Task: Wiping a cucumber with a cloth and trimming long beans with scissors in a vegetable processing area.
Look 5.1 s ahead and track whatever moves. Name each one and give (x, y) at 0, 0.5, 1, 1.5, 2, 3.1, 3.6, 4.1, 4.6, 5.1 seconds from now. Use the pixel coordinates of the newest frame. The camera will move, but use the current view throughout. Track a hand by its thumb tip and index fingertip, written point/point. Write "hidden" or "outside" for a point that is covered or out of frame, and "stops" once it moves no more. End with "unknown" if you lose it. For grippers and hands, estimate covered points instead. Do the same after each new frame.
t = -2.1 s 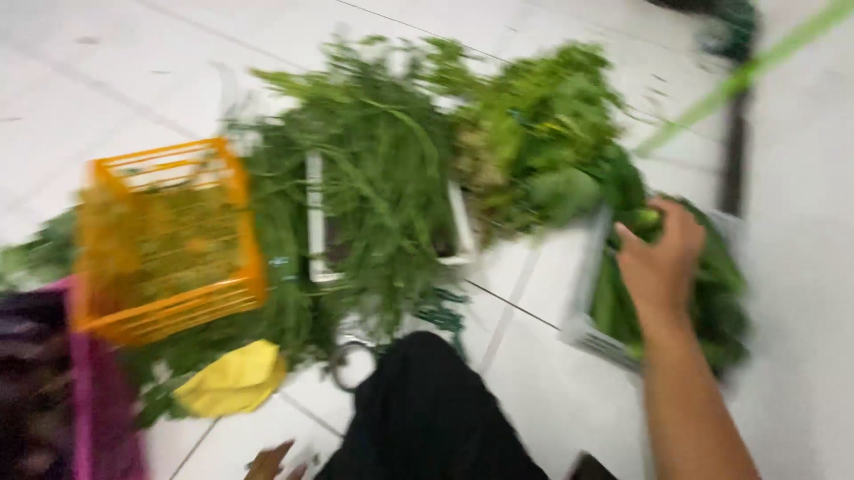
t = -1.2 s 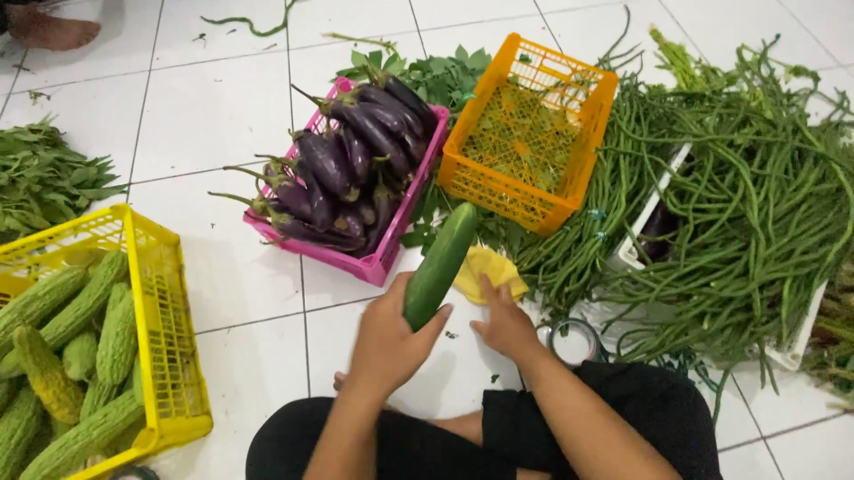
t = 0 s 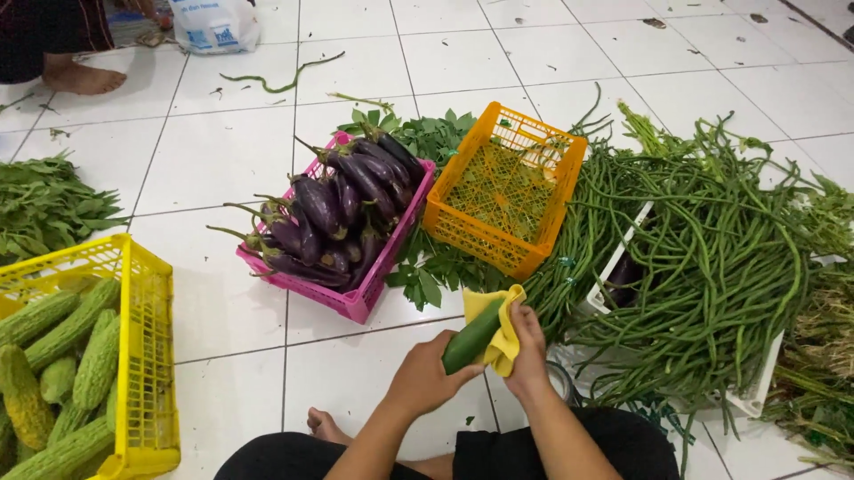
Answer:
dark green cucumber: (475, 335) (445, 321) (421, 325) (470, 346) (488, 341) (444, 341) (486, 338) (419, 305) (465, 340) (488, 346)
yellow cloth: (498, 327) (485, 356) (486, 348) (500, 317) (526, 307) (457, 316) (527, 314) (474, 343) (499, 337) (532, 315)
left hand: (480, 369)/(463, 343) (449, 330)/(440, 321) (437, 324)/(413, 309) (472, 376)/(458, 332) (474, 380)/(482, 322) (455, 353)/(449, 333) (471, 374)/(473, 338) (427, 317)/(414, 303) (477, 357)/(464, 314) (480, 385)/(478, 326)
right hand: (519, 308)/(511, 313) (491, 320)/(482, 326) (507, 321)/(494, 319) (498, 322)/(486, 315) (530, 301)/(513, 296) (451, 339)/(474, 298) (531, 301)/(515, 300) (476, 334)/(470, 331) (496, 330)/(485, 328) (532, 302)/(532, 289)

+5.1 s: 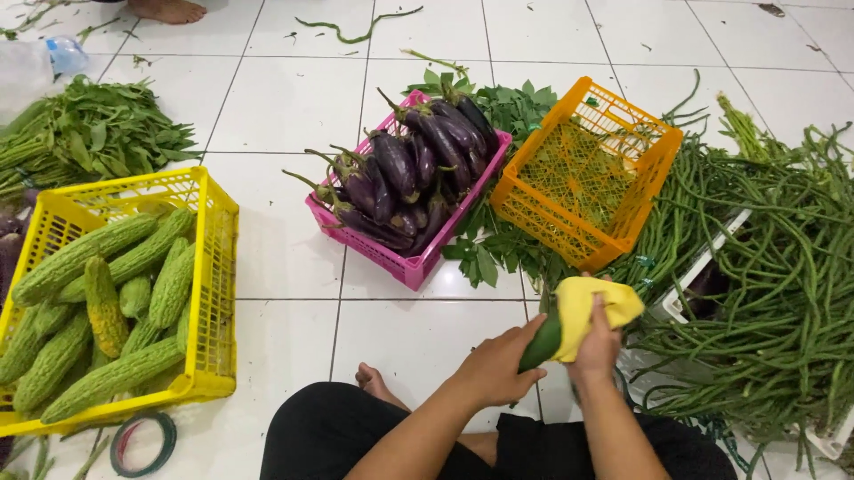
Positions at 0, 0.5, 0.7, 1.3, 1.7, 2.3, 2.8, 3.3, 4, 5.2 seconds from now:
dark green cucumber: (546, 337) (545, 355) (541, 346) (541, 337) (536, 327) (541, 315) (550, 319) (534, 338) (515, 350) (493, 344)
yellow cloth: (592, 312) (600, 346) (569, 329) (575, 313) (573, 317) (538, 360) (570, 341) (561, 333) (545, 337) (517, 329)
left hand: (537, 375)/(540, 315) (531, 391)/(520, 379) (508, 375)/(511, 350) (542, 374)/(530, 356) (528, 358)/(510, 315) (541, 344)/(537, 296) (539, 352)/(542, 304) (519, 375)/(508, 349) (491, 369)/(491, 359) (491, 372)/(473, 344)
right hand: (598, 299)/(597, 285) (596, 322)/(595, 319) (572, 305)/(568, 312) (579, 299)/(567, 296) (576, 295)/(579, 296) (569, 322)/(525, 306) (598, 303)/(569, 283) (571, 301)/(557, 311) (535, 312)/(540, 326) (507, 318)/(510, 317)

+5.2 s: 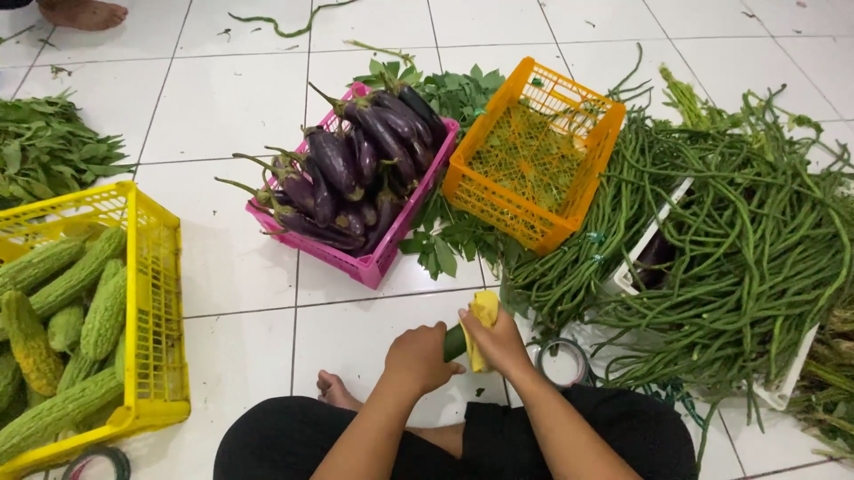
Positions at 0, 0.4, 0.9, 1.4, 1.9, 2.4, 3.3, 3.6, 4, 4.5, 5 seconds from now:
dark green cucumber: (456, 341) (492, 342) (489, 338) (482, 301) (445, 285) (499, 311) (508, 338) (514, 335) (501, 334) stops
yellow cloth: (479, 324) (512, 310) (497, 302) (516, 301) (478, 334) (524, 317) (540, 332) (549, 327) (535, 325) (542, 322) (532, 316)
left hand: (456, 370)/(436, 343) (502, 363)/(502, 337) (492, 356)/(492, 320) (483, 317)/(462, 274) (469, 299)/(454, 286) (506, 337)/(489, 300) (505, 375)/(494, 366) (520, 363)/(509, 366) (511, 371)/(495, 366) (506, 377)/(499, 355) (495, 373)/(488, 349)
right hand: (467, 314)/(472, 312) (517, 301)/(518, 262) (487, 299)/(507, 258) (512, 274)/(515, 277) (484, 310)/(474, 311) (548, 288)/(519, 277) (532, 291)/(528, 301) (547, 278)/(540, 298) (531, 284)/(526, 303) (541, 278)/(538, 296) (523, 286)/(514, 290)

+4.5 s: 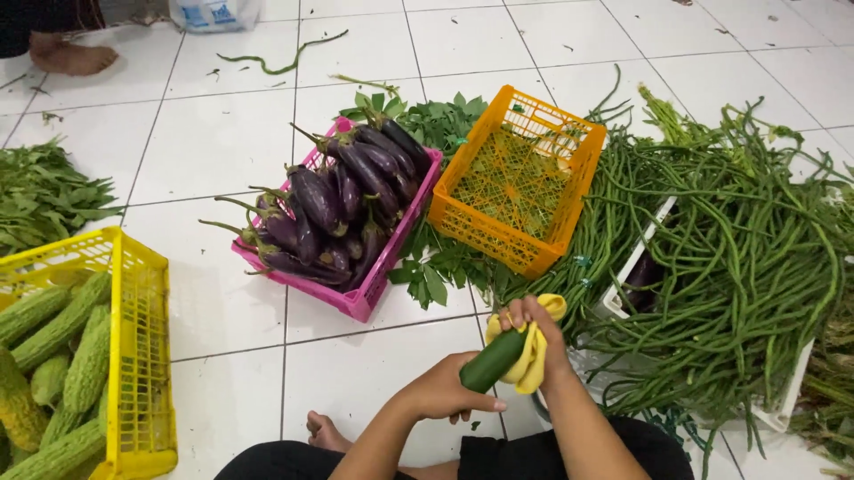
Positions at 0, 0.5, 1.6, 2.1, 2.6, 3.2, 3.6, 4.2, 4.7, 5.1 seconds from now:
dark green cucumber: (495, 359) (491, 355) (487, 361) (495, 360) (493, 364) (494, 360) (463, 333) (448, 322) (462, 319) (498, 350)
yellow cloth: (532, 345) (523, 339) (515, 338) (528, 336) (525, 340) (532, 338) (514, 338) (489, 371) (509, 340) (528, 337)
left hand: (496, 404)/(490, 381) (487, 400)/(479, 374) (483, 404)/(477, 374) (494, 410)/(495, 379) (491, 405)/(488, 376) (490, 397)/(486, 361) (472, 348)/(430, 307) (469, 335)/(459, 312) (475, 355)/(454, 302) (492, 405)/(481, 317)
right hand: (529, 300)/(527, 318) (512, 309)/(504, 313) (504, 306)/(492, 300) (519, 303)/(505, 297) (510, 311)/(502, 309) (519, 304)/(515, 305) (508, 305)/(503, 318) (484, 328)/(474, 339) (534, 308)/(506, 295) (556, 308)/(527, 286)

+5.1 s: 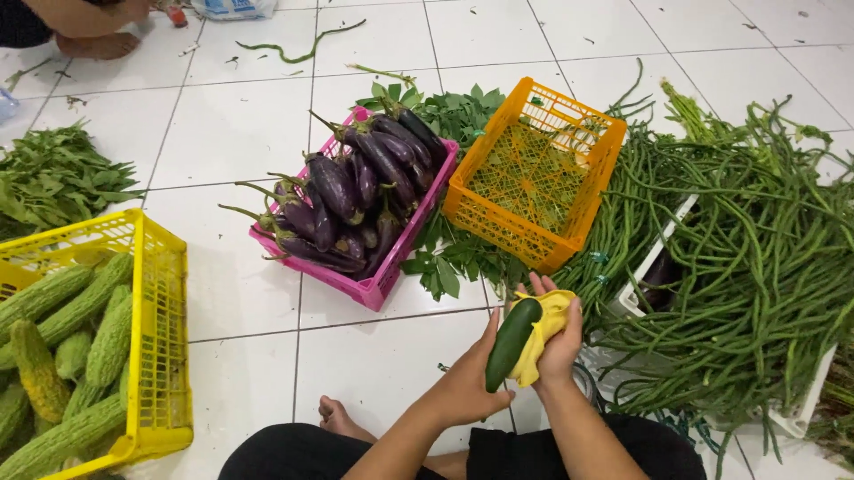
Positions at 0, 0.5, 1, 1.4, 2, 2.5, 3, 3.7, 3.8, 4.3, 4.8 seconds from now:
dark green cucumber: (511, 343) (496, 340) (510, 350) (496, 359) (500, 358) (493, 358) (486, 356) (473, 310) (481, 312) (514, 337) (499, 336)
yellow cloth: (542, 332) (514, 339) (555, 342) (527, 337) (538, 344) (528, 351) (517, 359) (494, 366) (498, 378) (545, 336) (537, 327)
left hand: (504, 397)/(495, 309) (491, 398)/(487, 309) (507, 392)/(504, 382) (492, 398)/(489, 381) (484, 404)/(483, 391) (469, 394)/(470, 377) (466, 380)/(471, 354) (491, 340)/(472, 299) (496, 348)/(476, 297) (507, 366)/(503, 323) (507, 360)/(500, 324)
right hand: (572, 303)/(542, 280) (528, 309)/(534, 279) (568, 303)/(543, 312) (521, 307)/(515, 311) (529, 314)/(513, 312) (514, 319)/(515, 312) (505, 319)/(508, 326) (512, 327)/(486, 325) (511, 328)/(486, 332) (575, 299)/(541, 281) (547, 311)/(532, 294)

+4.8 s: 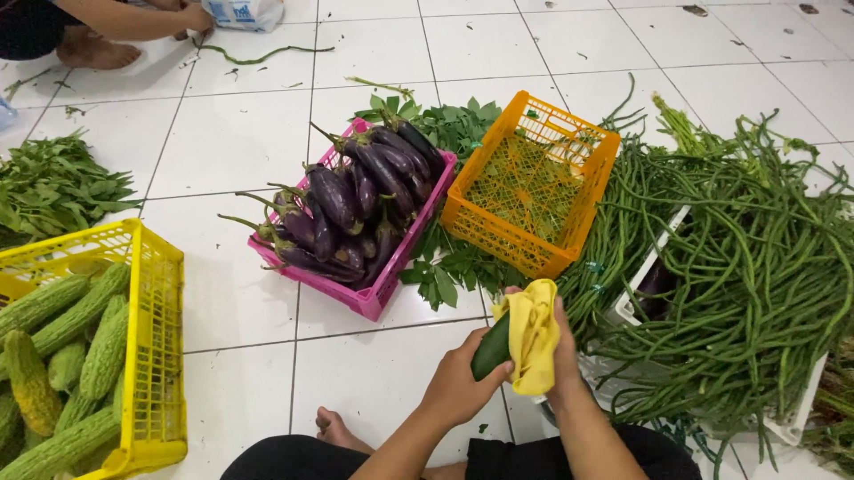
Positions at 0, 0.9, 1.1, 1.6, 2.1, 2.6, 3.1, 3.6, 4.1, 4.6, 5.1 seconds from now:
dark green cucumber: (495, 345) (484, 327) (488, 331) (493, 338) (497, 353) (506, 364) (497, 370) (480, 341) (468, 334) (488, 340) (507, 352)
yellow cloth: (532, 336) (539, 326) (532, 327) (548, 312) (515, 317) (525, 338) (513, 336) (518, 339) (483, 370) (506, 336) (545, 332)
left hand: (504, 370)/(496, 334) (491, 352)/(476, 323) (491, 354)/(476, 325) (495, 362)/(479, 332) (502, 373)/(490, 338) (511, 393)/(504, 383) (501, 405)/(495, 391) (462, 340)/(444, 321) (495, 349)/(466, 310) (505, 389)/(483, 318) (504, 384)/(496, 350)
right hand: (542, 320)/(528, 303) (561, 300)/(552, 302) (547, 304)/(542, 304) (587, 296)/(576, 287) (523, 316)/(528, 291) (547, 323)/(528, 308) (523, 326)/(520, 311) (522, 313)/(520, 312) (497, 348)/(469, 344) (555, 325)/(499, 321) (569, 308)/(544, 301)

